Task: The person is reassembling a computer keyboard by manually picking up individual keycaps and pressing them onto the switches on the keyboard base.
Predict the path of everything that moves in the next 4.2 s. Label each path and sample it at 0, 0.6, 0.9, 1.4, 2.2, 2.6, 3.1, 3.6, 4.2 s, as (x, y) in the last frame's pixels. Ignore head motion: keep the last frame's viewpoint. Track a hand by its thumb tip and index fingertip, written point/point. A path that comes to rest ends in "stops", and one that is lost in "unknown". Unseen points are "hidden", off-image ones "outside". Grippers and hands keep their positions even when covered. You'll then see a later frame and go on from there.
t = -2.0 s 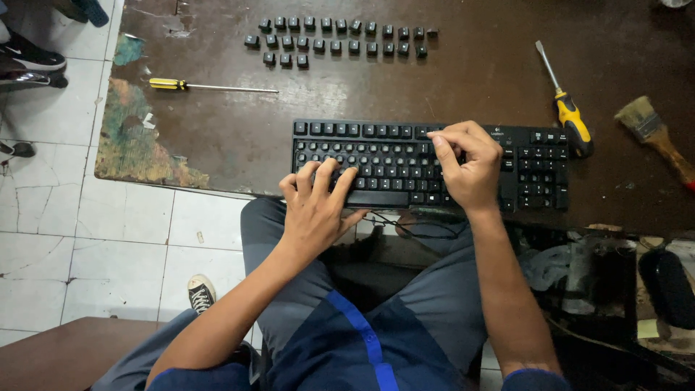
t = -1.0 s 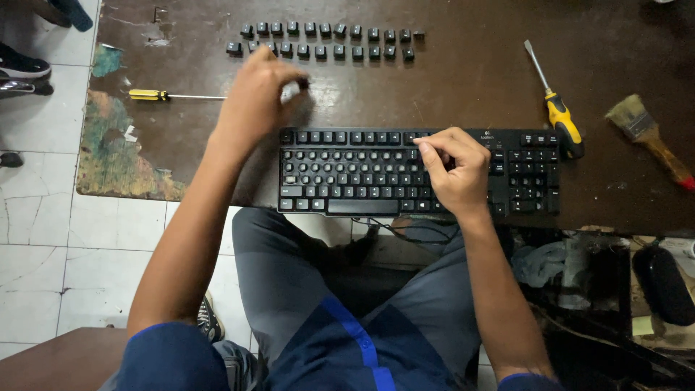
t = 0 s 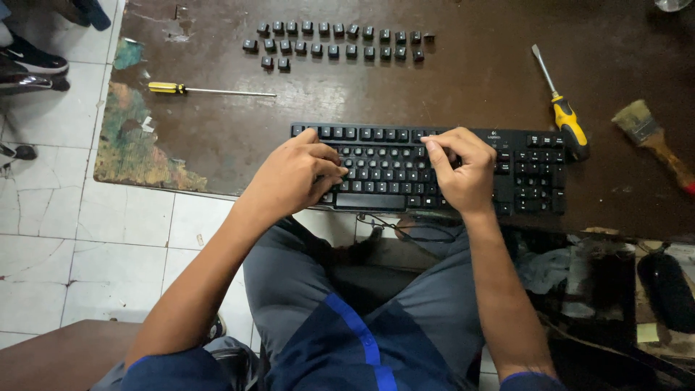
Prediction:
black keycap: (283, 64) (283, 64) (283, 64) (283, 64) (285, 65) (291, 73) (329, 176) (327, 175) hidden
left hand: (336, 181)/(340, 179) (338, 181)/(341, 175) (335, 181)/(336, 178) (339, 183)/(340, 169) (282, 77)/(286, 76) (293, 88)/(299, 66) (327, 183)/(331, 180) (322, 177)/(329, 176) (320, 184)/(330, 166)

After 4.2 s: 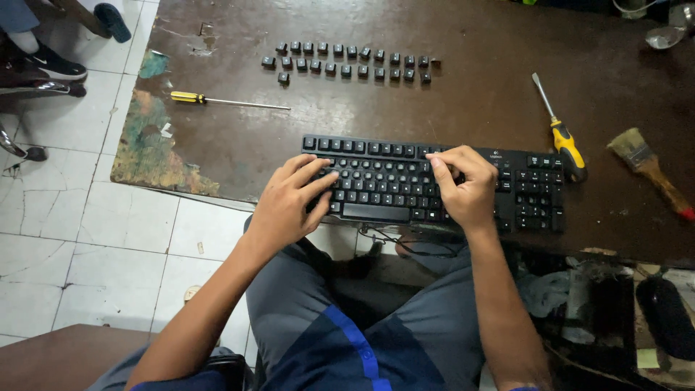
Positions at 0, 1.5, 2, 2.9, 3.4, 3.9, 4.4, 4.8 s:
black keycap: (283, 78) (322, 182) hidden hidden hidden hidden hidden hidden
left hand: (328, 194)/(339, 177) (313, 190)/(321, 191) (320, 188)/(327, 169) (321, 190)/(328, 170) (322, 191)/(329, 172) (321, 186)/(325, 175) stops

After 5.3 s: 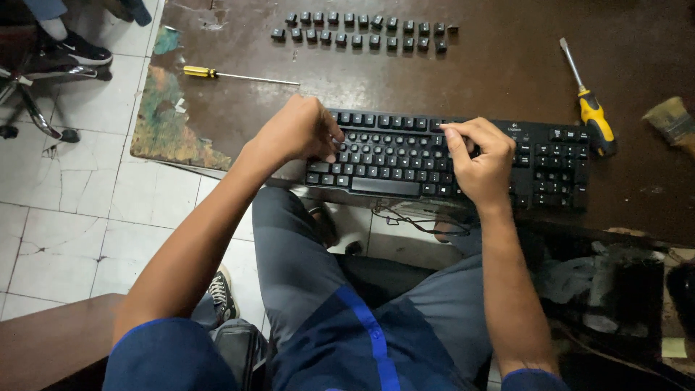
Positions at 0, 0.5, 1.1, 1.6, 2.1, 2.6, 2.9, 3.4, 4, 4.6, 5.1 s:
black keycap: (441, 47) (441, 47) (441, 47) (441, 47) (441, 47) (441, 47) (441, 47) (441, 47) (446, 53) (455, 142) (455, 143)
left hand: (332, 161)/(339, 144) (358, 197)/(350, 168) (376, 201)/(387, 165) (387, 198)/(409, 174) (351, 208)/(355, 168) (366, 206)/(366, 170) (349, 170)/(350, 160) (312, 134)/(319, 126) (296, 124)/(306, 118) (304, 128)/(313, 122) (306, 126)/(316, 122)
right hand: (449, 128)/(441, 126) (451, 128)/(441, 127) (393, 209)/(399, 178) (403, 202)/(409, 171) (388, 203)/(394, 167) (373, 198)/(375, 165) (371, 204)/(375, 171) (458, 63)/(461, 35) (447, 64)/(446, 46) (458, 147)/(453, 138) (455, 155)/(451, 150)

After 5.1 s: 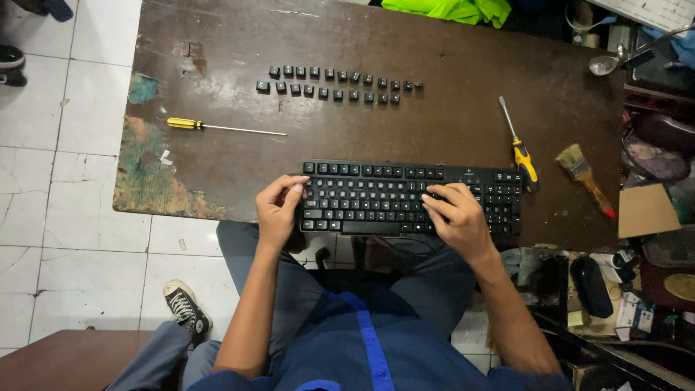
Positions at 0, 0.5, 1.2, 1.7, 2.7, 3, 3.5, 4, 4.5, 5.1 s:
black keycap: (395, 99) (395, 99) (395, 99) (395, 99) (395, 99) (395, 99) (395, 99) (395, 99) (404, 106) (414, 199)
left hand: (300, 183)/(309, 179) (306, 186)/(313, 182) (416, 204)/(422, 197) (419, 204)/(419, 194) (415, 203)/(416, 197) (371, 197)/(377, 192) (351, 197)/(357, 190) (382, 236)/(381, 189) stops
right hand: (426, 202)/(423, 199) (426, 199)/(424, 196) (428, 205)/(423, 199) (431, 204)/(427, 197) (425, 202)/(423, 192) (426, 203)/(422, 198) (438, 213)/(423, 199) (399, 118)/(403, 97) (400, 114)/(403, 102) (415, 204)/(413, 197)

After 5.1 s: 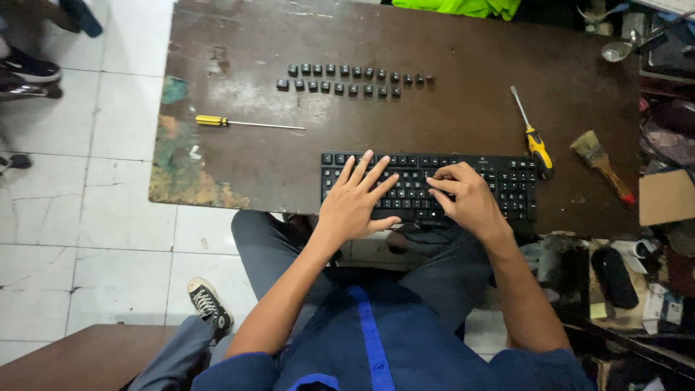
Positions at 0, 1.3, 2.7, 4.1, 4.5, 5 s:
black keycap: (396, 92) (396, 92) (396, 92) (396, 93) (395, 106) (421, 129)
left hand: (397, 222)/(397, 176) (398, 223)/(396, 179) (397, 223)/(397, 181) (390, 231)/(392, 184) (389, 230)/(392, 184) (382, 226)/(388, 180)
right hand: (432, 191)/(429, 184) (429, 188)/(429, 184) (428, 193)/(426, 189) (396, 98)/(394, 89) (398, 113)/(393, 109) (421, 137)/(419, 125)

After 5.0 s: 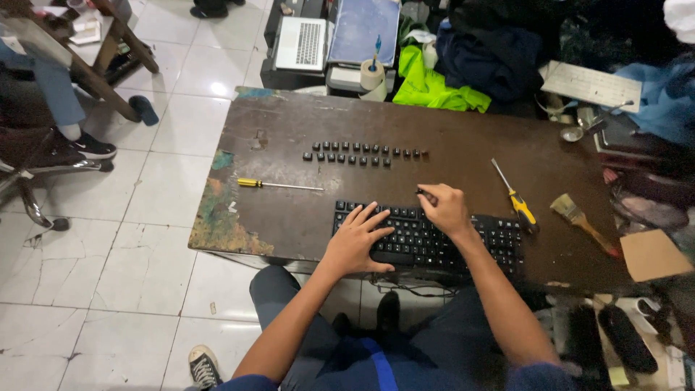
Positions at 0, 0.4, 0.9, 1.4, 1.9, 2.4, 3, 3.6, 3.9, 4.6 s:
black keycap: (419, 191) (434, 222) (417, 229) (417, 230) hidden hidden hidden hidden hidden hidden
right hand: (420, 197)/(417, 188) (435, 229)/(431, 218) (420, 238)/(414, 234) (424, 239)/(418, 238) (441, 244)/(419, 237) (437, 246)/(418, 233) (421, 237)/(418, 230) stops

